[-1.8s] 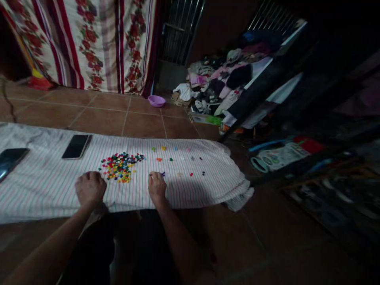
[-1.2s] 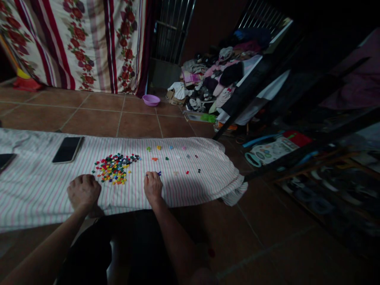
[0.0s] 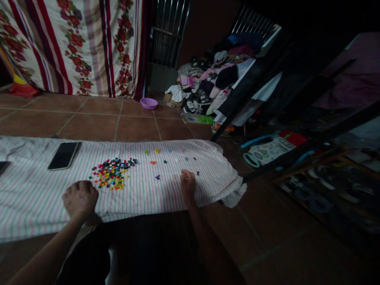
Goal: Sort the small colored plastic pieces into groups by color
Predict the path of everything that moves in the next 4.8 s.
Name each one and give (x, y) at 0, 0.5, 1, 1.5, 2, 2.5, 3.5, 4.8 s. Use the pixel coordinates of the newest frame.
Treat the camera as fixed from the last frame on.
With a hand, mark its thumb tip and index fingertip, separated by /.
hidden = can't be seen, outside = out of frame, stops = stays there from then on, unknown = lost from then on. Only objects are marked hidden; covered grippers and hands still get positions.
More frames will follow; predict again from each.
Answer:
dark gray plastic piece: (182, 171) (205, 170) stops
right hand: (180, 175)/(177, 172) (208, 173)/(204, 170) (209, 174)/(207, 171) (198, 175)/(195, 172) (195, 176)/(191, 173) (194, 176)/(191, 173) (172, 183)/(168, 181) (131, 168)/(130, 167)

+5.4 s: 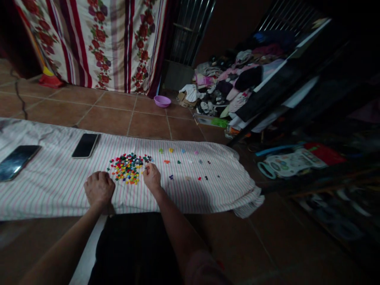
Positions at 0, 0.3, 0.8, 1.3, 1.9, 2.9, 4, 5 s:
dark gray plastic piece: (145, 167) (148, 172) (183, 180) (216, 182) (218, 176) (216, 176) stops
right hand: (147, 171)/(144, 168) (150, 176)/(146, 172) (184, 182)/(182, 179) (218, 184)/(217, 181) (219, 178)/(217, 176) (218, 179)/(215, 177) (217, 179)/(213, 175) (161, 174)/(156, 172)

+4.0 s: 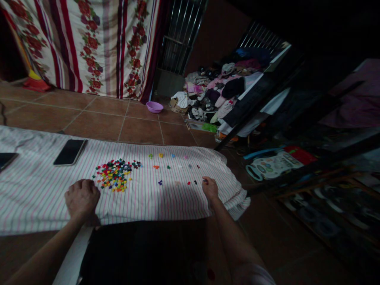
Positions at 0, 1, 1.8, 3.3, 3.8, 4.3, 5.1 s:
dark gray plastic piece: hidden hidden (127, 164) (131, 173) (136, 183) (150, 189) (197, 186)
right hand: (205, 183)/(202, 179) (149, 180)/(145, 177) (132, 167)/(128, 166) (134, 176)/(131, 174) (140, 185)/(137, 181) (153, 194)/(149, 190) (199, 189)/(198, 185)

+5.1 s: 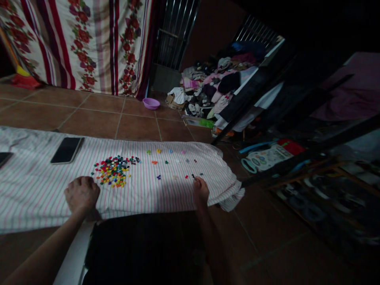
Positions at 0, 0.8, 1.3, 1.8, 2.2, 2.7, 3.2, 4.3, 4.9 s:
dark gray plastic piece: (194, 179) (201, 174) stops
left hand: (93, 182)/(89, 181) (92, 181)/(90, 181) (92, 181)/(90, 180) (92, 182)/(91, 180) (92, 181)/(91, 180) (92, 182)/(92, 180) (92, 182)/(92, 180) (111, 182)/(111, 171) (127, 172)/(126, 164)
right hand: (197, 182)/(195, 178) (203, 176)/(201, 173) (201, 175)/(200, 173) (200, 175)/(199, 174) (201, 174)/(201, 172) (178, 169)/(175, 166) (142, 174)/(136, 171) (128, 168)/(124, 166) (130, 166)/(127, 166)

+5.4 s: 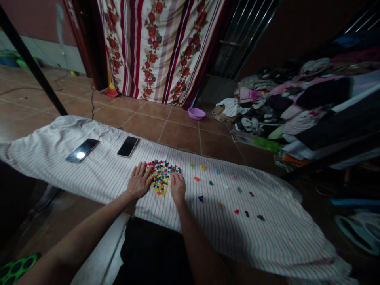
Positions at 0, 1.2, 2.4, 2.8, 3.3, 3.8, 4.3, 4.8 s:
black plastic piece: hidden (171, 173) (250, 216) (248, 214) (245, 212) (243, 210) (246, 212) (248, 213)
right hand: (173, 176)/(169, 175) (173, 177)/(169, 174) (252, 223)/(248, 214) (249, 220)/(246, 211) (245, 217)/(241, 209) (245, 217)/(241, 209) (251, 217)/(245, 210) (208, 190)/(202, 186)

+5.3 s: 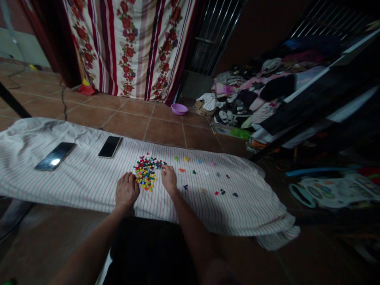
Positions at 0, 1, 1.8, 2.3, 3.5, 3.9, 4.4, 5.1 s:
dark brown plastic piece: (163, 167) (161, 175) (220, 176) (228, 176) (225, 175) (225, 176) hidden hidden
right hand: (164, 171)/(161, 168) (161, 178)/(158, 176) (223, 180)/(219, 176) (230, 179)/(227, 176) (226, 178)/(223, 177) (226, 178)/(224, 175) (227, 176)/(224, 173) (217, 177)/(215, 173)

